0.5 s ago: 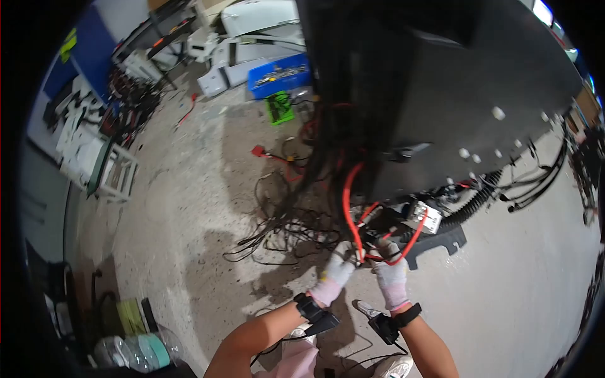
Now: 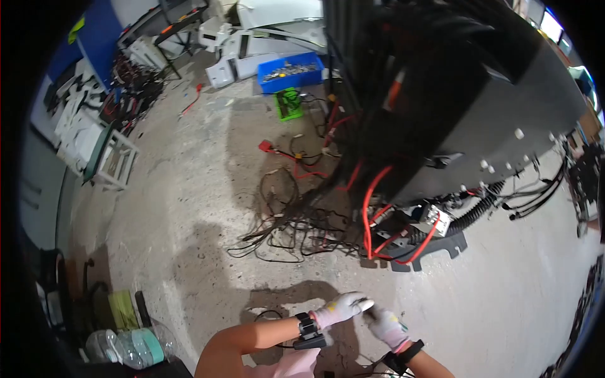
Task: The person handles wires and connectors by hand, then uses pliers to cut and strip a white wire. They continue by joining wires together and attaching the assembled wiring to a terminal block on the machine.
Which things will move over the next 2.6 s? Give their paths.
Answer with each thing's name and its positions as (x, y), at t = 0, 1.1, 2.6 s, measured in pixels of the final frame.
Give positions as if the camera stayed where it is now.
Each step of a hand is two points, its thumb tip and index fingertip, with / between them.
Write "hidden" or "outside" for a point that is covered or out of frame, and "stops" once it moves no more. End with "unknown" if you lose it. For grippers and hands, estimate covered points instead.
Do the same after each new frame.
silver terminal block connector: (434, 221) (433, 223) (407, 224)
left hand: (369, 303)/(369, 301) (310, 230)/(306, 214) (410, 233)/(410, 220)
right hand: (366, 313)/(367, 308) (429, 234)/(446, 214) (447, 261)/(451, 244)

